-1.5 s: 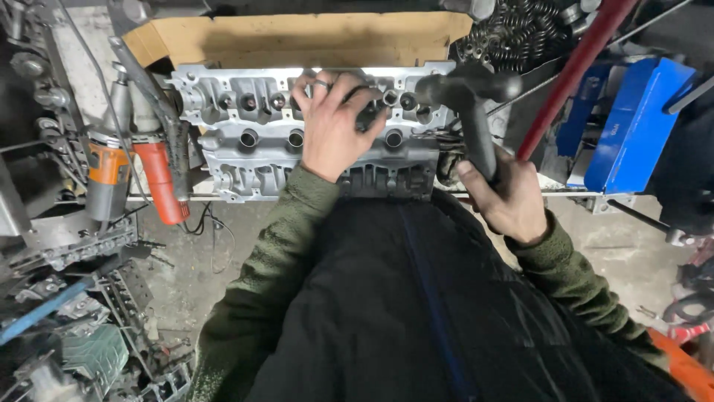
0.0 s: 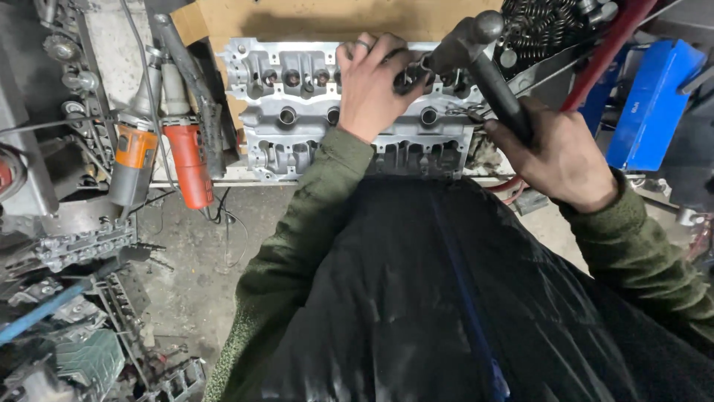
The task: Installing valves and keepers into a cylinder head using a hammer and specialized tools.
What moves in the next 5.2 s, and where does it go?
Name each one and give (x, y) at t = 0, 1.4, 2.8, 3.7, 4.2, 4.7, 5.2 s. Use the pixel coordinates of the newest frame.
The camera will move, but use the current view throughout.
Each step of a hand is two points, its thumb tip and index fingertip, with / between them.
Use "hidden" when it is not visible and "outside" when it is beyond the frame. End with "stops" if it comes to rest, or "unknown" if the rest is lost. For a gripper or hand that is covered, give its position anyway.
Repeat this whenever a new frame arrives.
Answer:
ball-peen hammer with black handle: (492, 80) (506, 77) (445, 80) (449, 90) (452, 76) (483, 65) (446, 82)
metal socket tool: (417, 69) (425, 77) (391, 77) (398, 84) (397, 76) (406, 69) (394, 74)
left hand: (431, 82)/(417, 59) (436, 81)/(423, 61) (407, 76)/(387, 74) (411, 85)/(386, 79) (413, 83)/(388, 77) stops
right hand: (495, 130)/(521, 135) (505, 123)/(528, 126) (456, 114)/(477, 114) (459, 122)/(478, 113) (464, 117)/(484, 110) (469, 115)/(486, 103) (459, 119)/(477, 110)

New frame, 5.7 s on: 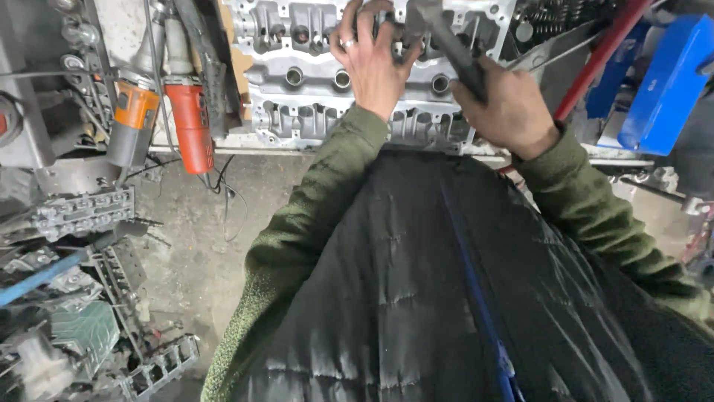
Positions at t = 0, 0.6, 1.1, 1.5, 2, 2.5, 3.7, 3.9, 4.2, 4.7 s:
ball-peen hammer with black handle: (452, 47) (450, 43) (414, 55) (418, 48) (416, 58) (422, 51) (416, 44) (435, 42) (420, 57) (412, 51)
metal socket tool: (402, 36) (373, 23) (369, 42) (368, 40) (369, 51) (372, 49) (370, 44) (376, 39) (369, 53) (362, 53)
left hand: (415, 42)/(392, 34) (381, 35)/(364, 15) (380, 51)/(367, 28) (383, 47)/(369, 25) (383, 49)/(368, 27) (381, 49)/(363, 31) (386, 53)/(368, 33) (383, 47)/(368, 27) (382, 53)/(363, 35) (379, 42)/(363, 30)
right hand: (453, 87)/(475, 82) (448, 89)/(471, 86) (423, 95)/(445, 88) (427, 88)/(449, 88) (420, 90)/(443, 93) (420, 89)/(443, 93) (421, 91)/(445, 97) (430, 87)/(452, 95) (421, 95)/(440, 98) (418, 82)/(440, 81)

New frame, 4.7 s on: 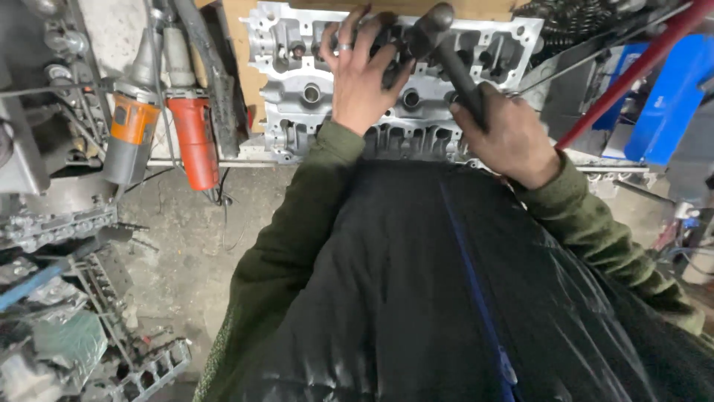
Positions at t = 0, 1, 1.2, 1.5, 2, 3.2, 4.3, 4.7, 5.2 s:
ball-peen hammer with black handle: (455, 67) (488, 59) (491, 61) (468, 60) (425, 73) (425, 59) (431, 59) (415, 65) (461, 44)
metal socket tool: (396, 63) (412, 46) (373, 30) (371, 42) (373, 56) (373, 50) (381, 53) (367, 56) (380, 46)
left hand: (415, 52)/(399, 39) (428, 53)/(407, 38) (392, 42)/(372, 27) (386, 47)/(369, 36) (391, 60)/(372, 47) (396, 53)/(370, 45) (395, 54)/(370, 47) (391, 56)/(362, 48) (393, 51)/(367, 50)
right hand: (461, 99)/(481, 98) (480, 110)/(493, 111) (483, 107)/(497, 112) (464, 106)/(481, 107) (427, 112)/(447, 103) (439, 101)/(460, 92) (436, 101)/(455, 86) (428, 105)/(450, 94) (460, 95)/(482, 95)

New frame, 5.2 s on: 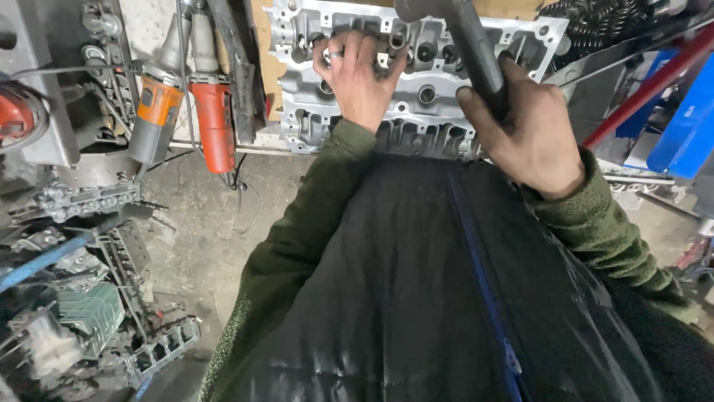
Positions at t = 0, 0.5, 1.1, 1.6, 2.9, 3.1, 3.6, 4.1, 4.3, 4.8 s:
ball-peen hammer with black handle: (472, 47) (470, 41) (419, 55) (407, 60) (411, 67) (409, 66) (411, 63) (451, 50) (417, 58) (416, 59)
metal socket tool: (394, 46) (359, 36) (358, 50) (362, 57) (367, 58) (365, 58) (364, 60) (373, 46) (370, 53) (369, 54)
left hand: (406, 51)/(381, 49) (370, 44)/(358, 20) (375, 56)/(360, 34) (381, 55)/(359, 37) (383, 54)/(366, 46) (382, 53)/(368, 45) (384, 55)/(363, 44) (386, 52)/(367, 40) (386, 51)/(368, 39) (385, 56)/(365, 42)
right hand: (468, 97)/(491, 99) (468, 93)/(486, 97) (429, 100)/(452, 99) (420, 100)/(444, 98) (418, 104)/(441, 99) (417, 103)/(441, 94) (422, 100)/(442, 100) (435, 92)/(457, 85) (426, 97)/(449, 84) (421, 99)/(444, 86)

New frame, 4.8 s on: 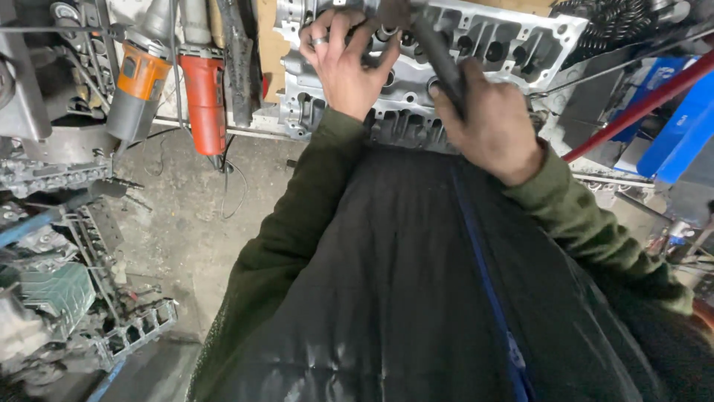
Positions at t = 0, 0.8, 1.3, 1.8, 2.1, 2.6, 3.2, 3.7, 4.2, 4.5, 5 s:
ball-peen hammer with black handle: (433, 47) (433, 43) (431, 49) (438, 39) (450, 32) (395, 47) (389, 51) (394, 50) (403, 39) (390, 46) (386, 42)
metal socket tool: (380, 37) (378, 41) (379, 44) (380, 33) (339, 9) (338, 35) (337, 40) (344, 34) (351, 23) (345, 34) (342, 29)
left hand: (396, 41)/(377, 23) (394, 36)/(377, 20) (396, 41)/(378, 27) (389, 43)/(372, 26) (353, 29)/(335, 5) (357, 34)/(341, 15) (357, 31)/(339, 12) (360, 32)/(338, 14) (361, 28)/(336, 20) stops
right hand: (435, 90)/(459, 78) (441, 86)/(468, 65) (435, 94)/(461, 79) (439, 89)/(463, 81) (445, 89)/(464, 89) (399, 92)/(421, 89) (393, 90)/(418, 78) (396, 91)/(418, 79) (406, 83)/(427, 78) (401, 86)/(422, 77) (396, 88)/(418, 74)

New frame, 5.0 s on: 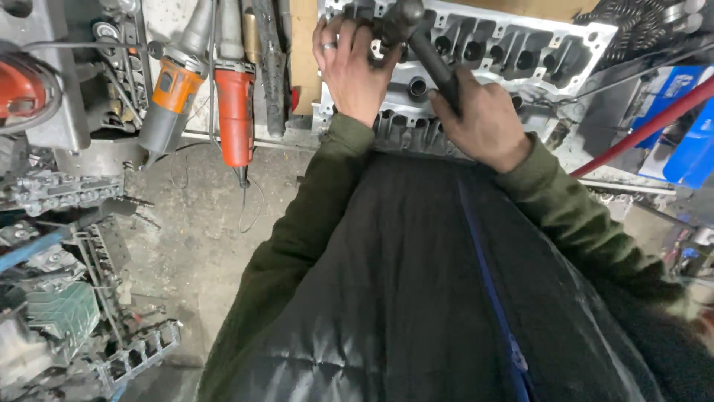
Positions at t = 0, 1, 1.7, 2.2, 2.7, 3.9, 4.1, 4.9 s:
ball-peen hammer with black handle: (430, 56) (439, 52) (448, 43) (425, 41) (415, 49) (412, 49) (444, 25) (410, 54)
metal socket tool: (382, 47) (387, 41) (362, 22) (358, 36) (353, 47) (363, 52) (368, 32) (356, 59)
left hand: (401, 50)/(375, 39) (402, 44)/(375, 33) (379, 37)/(358, 14) (372, 45)/(358, 21) (367, 48)/(354, 22) (378, 49)/(356, 31) (379, 46)/(358, 27) (377, 55)/(351, 46)
right hand: (439, 99)/(459, 86) (448, 91)/(470, 83) (455, 94)/(480, 91) (437, 90)/(458, 88) (426, 92)/(446, 91) (422, 87)/(441, 83) (433, 74)/(453, 67) (423, 93)/(448, 87)

